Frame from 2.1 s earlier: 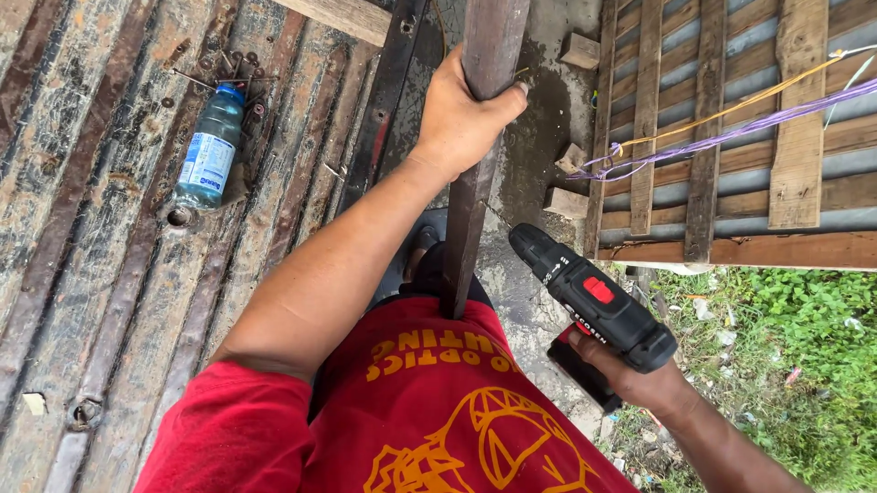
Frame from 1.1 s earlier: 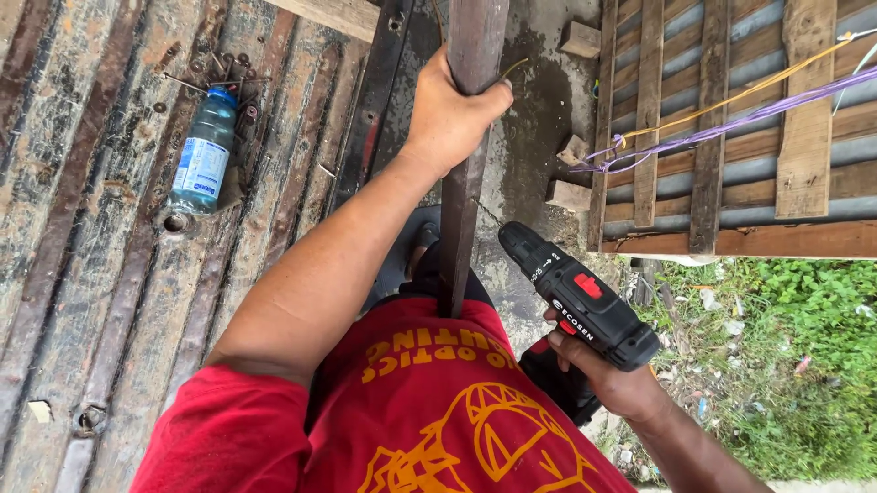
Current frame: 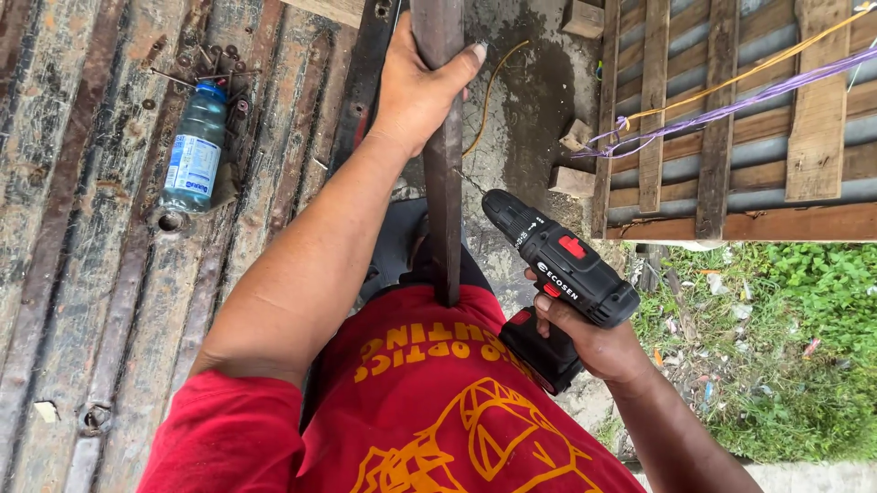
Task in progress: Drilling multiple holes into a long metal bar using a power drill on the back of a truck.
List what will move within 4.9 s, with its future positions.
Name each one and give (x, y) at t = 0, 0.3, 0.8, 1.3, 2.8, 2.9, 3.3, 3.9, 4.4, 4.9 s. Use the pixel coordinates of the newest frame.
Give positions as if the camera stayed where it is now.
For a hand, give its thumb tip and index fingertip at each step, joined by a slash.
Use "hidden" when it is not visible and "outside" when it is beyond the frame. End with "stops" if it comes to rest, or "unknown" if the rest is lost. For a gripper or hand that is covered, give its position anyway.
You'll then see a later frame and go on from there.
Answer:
long rusty brown metal bar: (441, 96) (445, 97) (449, 98) (452, 103) (447, 53) (444, 53) (430, 52) (429, 42) (426, 47) (436, 53)
black and red cordless drill: (562, 268) (568, 268) (566, 273) (571, 278) (722, 255) (735, 256) (867, 302) (785, 239) (718, 228) (670, 222)
left hand: (480, 49)/(452, 27) (483, 54)/(458, 28) (483, 61)/(460, 31) (488, 68)/(464, 37) (465, 55)/(465, 47) (464, 55)/(464, 49) (460, 64)/(457, 59) (457, 53)/(455, 50) (457, 54)/(453, 51) (466, 62)/(461, 56)
right hand: (538, 302)/(533, 270) (548, 301)/(542, 281) (540, 316)/(532, 280) (549, 319)/(546, 300) (680, 287)/(663, 249) (689, 286)/(676, 250) (790, 332)/(776, 255) (767, 301)/(720, 243) (681, 268)/(650, 208) (641, 266)/(605, 214)

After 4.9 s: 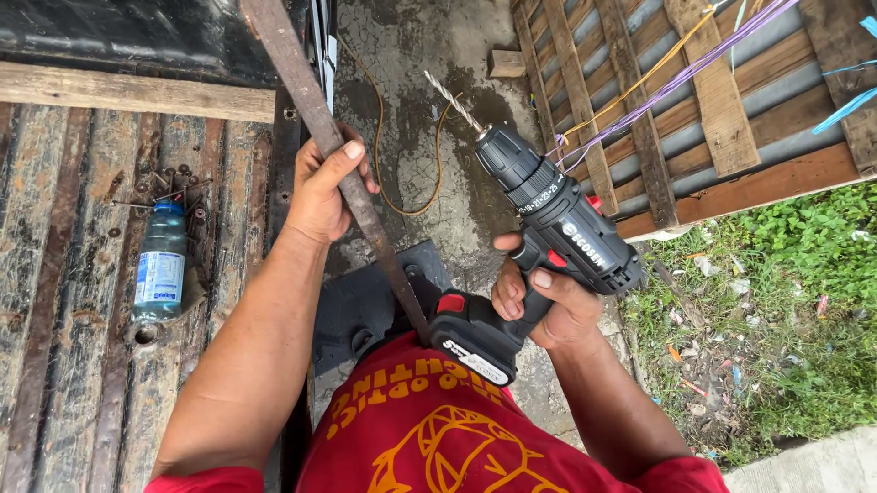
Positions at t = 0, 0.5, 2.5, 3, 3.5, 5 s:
long rusty brown metal bar: (333, 148) (374, 151) (180, 234) outside outside (357, 164)
black and red cordless drill: (556, 236) (526, 258) (547, 278) (547, 219) (547, 191) (577, 247)
left hand: (358, 149)/(358, 144) (394, 157)/(386, 139) (24, 210)/(72, 201) outside outside (333, 92)/(342, 111)
right hand: (542, 280)/(505, 242) (489, 290)/(487, 251) (541, 332)/(496, 271) unknown

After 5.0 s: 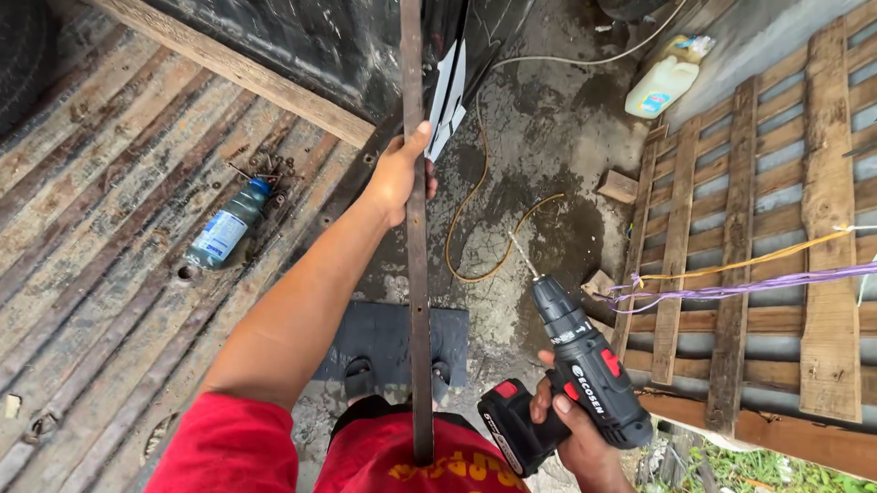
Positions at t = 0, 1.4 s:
long rusty brown metal bar: (415, 192) (435, 213)
black and red cordless drill: (581, 377) (611, 337)
left hand: (425, 122)/(427, 142) (435, 247)/(419, 238)
right hand: (558, 400)/(549, 352) (585, 377)/(564, 328)

